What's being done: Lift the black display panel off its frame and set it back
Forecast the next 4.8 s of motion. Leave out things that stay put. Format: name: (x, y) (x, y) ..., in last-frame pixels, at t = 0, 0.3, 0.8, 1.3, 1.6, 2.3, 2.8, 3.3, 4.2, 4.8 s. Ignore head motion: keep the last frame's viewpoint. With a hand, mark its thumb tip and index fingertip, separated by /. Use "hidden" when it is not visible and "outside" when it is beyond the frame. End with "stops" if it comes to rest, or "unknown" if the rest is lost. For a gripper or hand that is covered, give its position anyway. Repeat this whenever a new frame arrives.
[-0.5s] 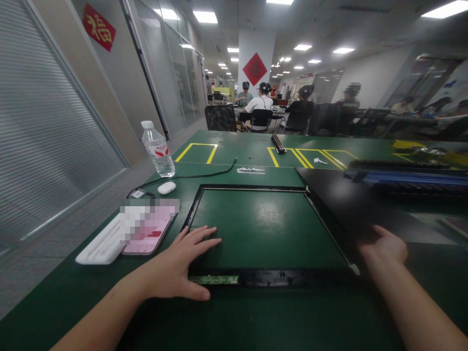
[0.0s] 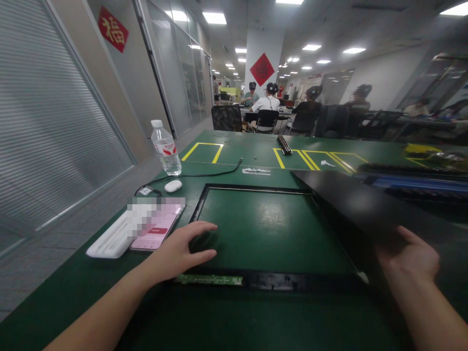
black display panel: (369, 208) (341, 196) (304, 209) (296, 213) (287, 217) (267, 221) (246, 213) (251, 215) (255, 222) (256, 219)
left hand: (215, 256)/(219, 230) (209, 229)/(209, 215) (190, 208)/(193, 201) (188, 213)/(197, 204) (185, 213)/(193, 205) (191, 213)/(196, 202) (181, 204)/(185, 195) (194, 218)/(194, 202) (202, 219)/(200, 210) (207, 228)/(202, 209)
right hand: (391, 232)/(402, 225) (383, 229)/(393, 220) (373, 231)/(381, 223) (363, 233)/(372, 224) (356, 230)/(360, 224) (347, 230)/(347, 222) (347, 223)/(335, 209) (345, 221)/(341, 211) (345, 223)/(344, 217) (346, 223)/(346, 217)

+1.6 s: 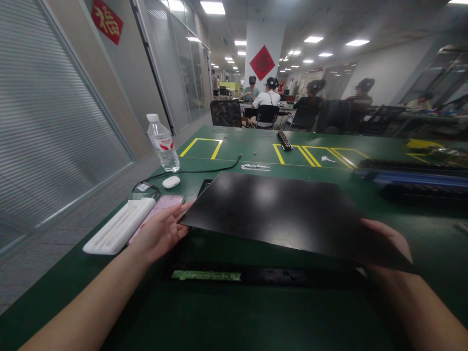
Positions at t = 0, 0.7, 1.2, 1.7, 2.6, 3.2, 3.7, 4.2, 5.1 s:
black display panel: (287, 213) (266, 217) (245, 209) (250, 211) (254, 218) (255, 215) (256, 215) (259, 217) (260, 218)
left hand: (183, 208)/(191, 201) (189, 209)/(195, 198) (178, 200)/(183, 191) (192, 213)/(191, 198) (200, 215)/(199, 206) (205, 224)/(200, 205) (205, 227)/(198, 206) (205, 222)/(198, 210) (206, 229)/(200, 214)
right hand: (357, 226)/(361, 220) (347, 226)/(347, 218) (347, 219)/(336, 205) (345, 217)/(341, 207) (345, 219)/(344, 213) (347, 219)/(347, 213) stops

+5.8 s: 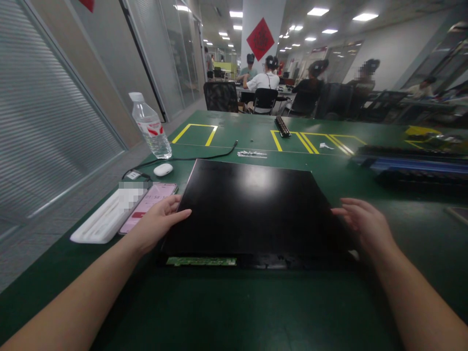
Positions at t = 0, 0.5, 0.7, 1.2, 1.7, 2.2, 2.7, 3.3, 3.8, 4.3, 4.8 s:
left hand: (199, 215)/(192, 203) (198, 211)/(193, 199) (199, 213)/(194, 200) (199, 210)/(197, 199) (194, 209)/(192, 192) (195, 209)/(190, 191) (192, 201)/(188, 191) (195, 207)/(190, 199) (193, 212)/(191, 203) (192, 212)/(192, 206) (192, 213)/(192, 207)
right hand: (341, 206)/(341, 201) (339, 206)/(340, 202) (340, 205)/(341, 202) (336, 207)/(336, 204) (331, 210)/(333, 205) (329, 211)/(331, 206) (340, 202)/(333, 203) (339, 203)/(333, 203) stops

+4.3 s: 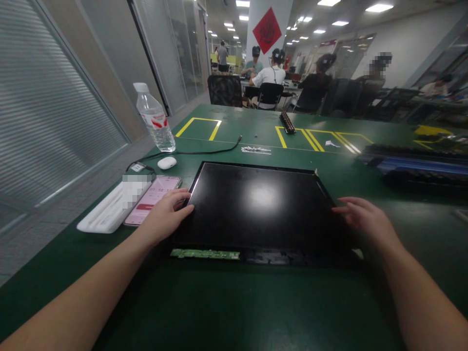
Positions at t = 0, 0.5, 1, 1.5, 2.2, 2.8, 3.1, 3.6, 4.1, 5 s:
left hand: (196, 206)/(195, 200) (196, 206)/(195, 201) (199, 229)/(206, 203) (191, 243)/(210, 216) (191, 241)/(211, 220) (189, 210)/(195, 201) (185, 211)/(196, 201) (185, 210)/(197, 198) (186, 206)/(200, 192) (198, 203)/(200, 189)

